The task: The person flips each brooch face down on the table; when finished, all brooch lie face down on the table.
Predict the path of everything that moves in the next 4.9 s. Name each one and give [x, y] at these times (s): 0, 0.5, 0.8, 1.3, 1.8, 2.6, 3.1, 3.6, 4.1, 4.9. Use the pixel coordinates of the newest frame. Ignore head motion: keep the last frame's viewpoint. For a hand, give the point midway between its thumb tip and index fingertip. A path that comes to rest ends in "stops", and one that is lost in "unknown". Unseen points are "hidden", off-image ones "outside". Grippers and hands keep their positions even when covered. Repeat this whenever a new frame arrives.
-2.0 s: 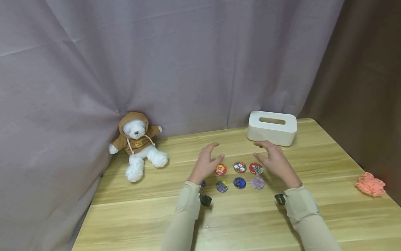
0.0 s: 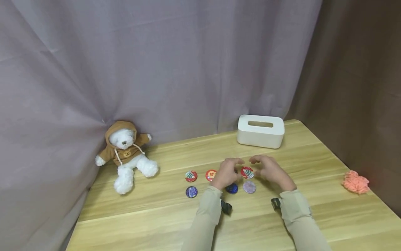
left hand: [249, 169] [250, 172] [249, 174] [250, 175] [250, 172] [248, 170] [248, 172] [248, 173] [247, 173] [240, 169]

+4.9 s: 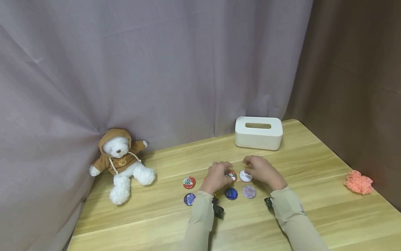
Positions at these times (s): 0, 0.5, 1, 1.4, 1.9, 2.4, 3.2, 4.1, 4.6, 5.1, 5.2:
left hand: [239, 173] [234, 176] [231, 176] [233, 178] [232, 178] [232, 175] [231, 172] [231, 176] stops
right hand: [251, 166] [242, 171] [240, 178] [240, 178] [239, 177] [239, 172] [239, 170] [238, 175] stops

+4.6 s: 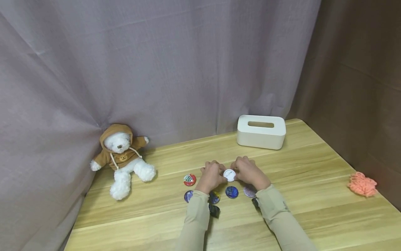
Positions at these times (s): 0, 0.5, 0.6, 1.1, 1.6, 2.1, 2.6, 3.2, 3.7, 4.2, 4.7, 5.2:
left hand: [234, 176] [234, 177] [233, 176] [231, 172] [226, 169] [219, 174] [216, 177] [214, 180] [215, 181] [215, 181] [214, 177] [213, 176]
right hand: [239, 175] [239, 177] [240, 177] [238, 171] [232, 167] [225, 172] [221, 178] [221, 179] [223, 180] [223, 179] [220, 176] [219, 173]

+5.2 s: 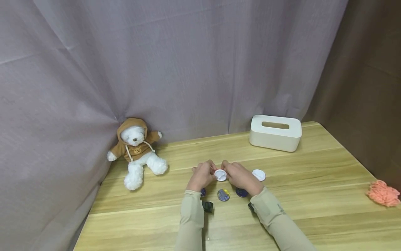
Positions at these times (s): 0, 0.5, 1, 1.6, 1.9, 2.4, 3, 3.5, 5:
left hand: [224, 174] [224, 176] [225, 177] [226, 177] [228, 173] [221, 162] [208, 161] [201, 170] [200, 177]
right hand: [230, 172] [231, 173] [233, 175] [233, 175] [234, 173] [232, 162] [220, 163] [211, 171] [209, 177]

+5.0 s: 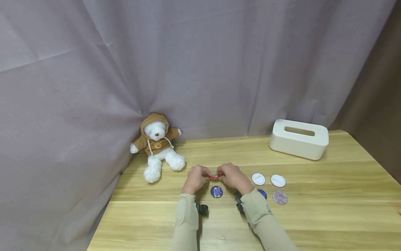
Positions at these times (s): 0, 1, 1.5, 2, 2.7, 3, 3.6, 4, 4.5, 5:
left hand: [217, 177] [218, 172] [220, 172] [221, 175] [222, 177] [221, 176] [218, 168] [216, 175] [220, 187] [220, 192]
right hand: [226, 177] [228, 172] [230, 172] [230, 174] [231, 177] [230, 177] [225, 169] [227, 177] [227, 188] [227, 194]

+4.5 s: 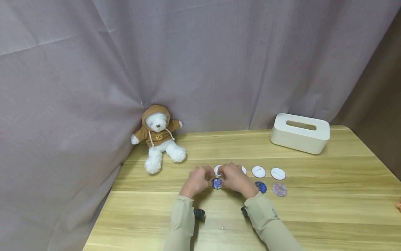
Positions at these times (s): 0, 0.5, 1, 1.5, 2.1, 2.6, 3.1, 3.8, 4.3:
left hand: [220, 180] [220, 184] [220, 185] [220, 181] [220, 180] [222, 183] [223, 185] [225, 177] [233, 177]
right hand: [227, 181] [227, 186] [228, 186] [231, 179] [232, 178] [232, 181] [230, 184] [231, 176] [239, 174]

